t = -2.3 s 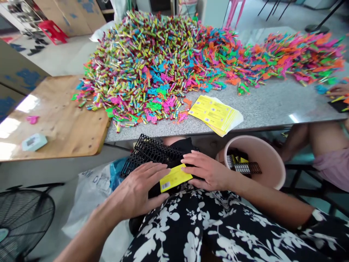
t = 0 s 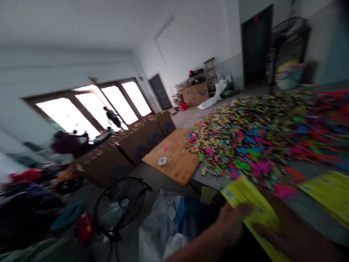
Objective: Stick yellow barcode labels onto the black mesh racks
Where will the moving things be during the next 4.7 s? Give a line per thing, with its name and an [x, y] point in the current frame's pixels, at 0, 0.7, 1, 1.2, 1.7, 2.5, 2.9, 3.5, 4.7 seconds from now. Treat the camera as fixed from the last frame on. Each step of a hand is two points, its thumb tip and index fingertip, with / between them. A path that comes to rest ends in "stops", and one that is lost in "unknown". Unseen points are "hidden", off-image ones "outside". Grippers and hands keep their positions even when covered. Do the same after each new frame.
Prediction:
yellow label backing sheet: [255, 217] [258, 208] [260, 212] [263, 217] [262, 177] [260, 187] stops
yellow barcode label: hidden hidden hidden hidden outside [263, 219] [266, 215] [270, 212] [239, 213]
black mesh rack: hidden hidden hidden hidden hidden [251, 242] [257, 244] [258, 241] [244, 238]
left hand: [248, 205]/[252, 199] [258, 209]/[259, 201] [260, 210]/[260, 202] [259, 210]/[261, 203] [256, 170]/[252, 167] [239, 238]/[233, 208] [238, 238]/[236, 219] [234, 232]/[235, 219] [234, 239]/[227, 203]

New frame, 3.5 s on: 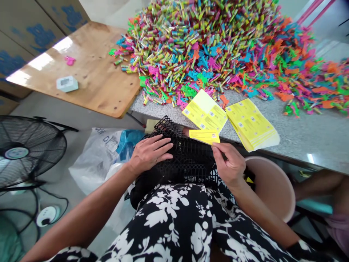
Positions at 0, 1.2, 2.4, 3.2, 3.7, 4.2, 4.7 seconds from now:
yellow barcode label: [204, 136] [179, 142] [179, 145] [178, 141] [177, 143] stops
black mesh rack: [188, 156] [178, 159] [179, 158] [178, 156] [174, 154] stops
left hand: [170, 156]/[173, 147] [170, 161]/[167, 135] [169, 158]/[171, 142] [169, 159]/[166, 132] [167, 159]/[166, 133] [167, 157]/[170, 140] [166, 158]/[174, 147]
right hand: [215, 149]/[212, 145] [190, 154]/[184, 150] [187, 154]/[183, 151] [188, 153]/[183, 150] [187, 153]/[181, 150] [186, 153]/[181, 150] [177, 161]/[177, 148]

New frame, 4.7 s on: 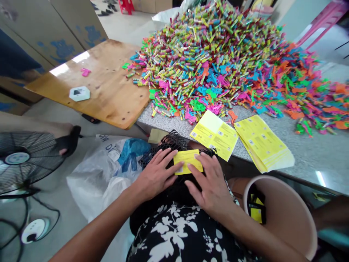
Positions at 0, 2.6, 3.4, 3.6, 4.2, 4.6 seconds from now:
yellow label backing sheet: [214, 135] hidden [208, 150] [205, 167] [210, 176] [180, 150]
black mesh rack: hidden [192, 174] hidden hidden hidden [185, 182]
left hand: [174, 175]/[182, 163] [181, 157]/[179, 149] [201, 153]/[198, 155] [202, 158]/[199, 163] [200, 170]/[204, 163] [163, 144]/[162, 127]

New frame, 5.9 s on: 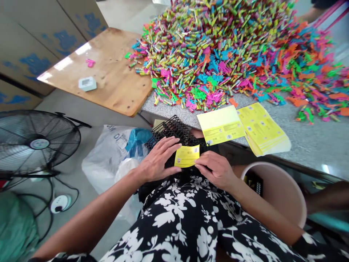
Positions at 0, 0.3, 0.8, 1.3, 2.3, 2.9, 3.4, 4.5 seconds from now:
left hand: [179, 170]/[183, 145] [179, 175]/[180, 147] [179, 170]/[180, 148] [180, 169]/[180, 147] [179, 165]/[178, 147] [178, 167]/[178, 152] [178, 168]/[179, 149] [178, 168]/[174, 142]

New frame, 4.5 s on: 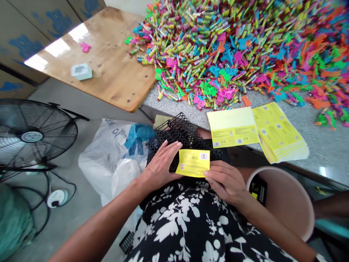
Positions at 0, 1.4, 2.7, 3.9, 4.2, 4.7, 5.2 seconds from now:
yellow label backing sheet: [233, 127] [233, 127] [233, 127] [255, 130] [266, 170] [219, 152] [222, 164]
black mesh rack: hidden hidden hidden [200, 161] [187, 159] stops
left hand: [184, 173]/[182, 144] [181, 167]/[189, 152] [183, 174]/[189, 154] [197, 145]/[196, 122] [228, 138]/[219, 107] [210, 136]/[204, 138] [213, 156]/[208, 156]
right hand: [208, 178]/[204, 176] [209, 174]/[206, 173] [198, 176]/[197, 154] [260, 141]/[253, 142] [281, 167]/[250, 160] [237, 134]/[235, 126] [213, 146]/[211, 142]

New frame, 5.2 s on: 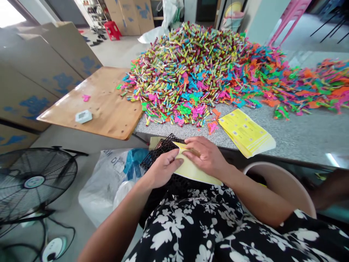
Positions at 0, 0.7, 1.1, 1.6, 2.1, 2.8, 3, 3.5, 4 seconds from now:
yellow label backing sheet: [195, 166] [192, 168] [147, 133] [142, 133] [153, 132] stops
yellow barcode label: hidden [194, 146] [212, 136] [176, 157] [165, 159] [168, 159] stops
left hand: [186, 161]/[186, 162] [173, 164]/[180, 156] [133, 147]/[121, 134] [148, 148]/[140, 140] [155, 150]/[152, 141] [164, 157]/[153, 139] [162, 156]/[154, 139] [159, 154]/[153, 140] [159, 154]/[153, 140]
right hand: [184, 154]/[184, 151] [195, 138]/[196, 142] [223, 130]/[222, 132] [188, 165]/[183, 164] [175, 161]/[172, 162] [176, 161]/[174, 162] [175, 161]/[173, 162] [177, 166]/[176, 166] [175, 172]/[174, 154]

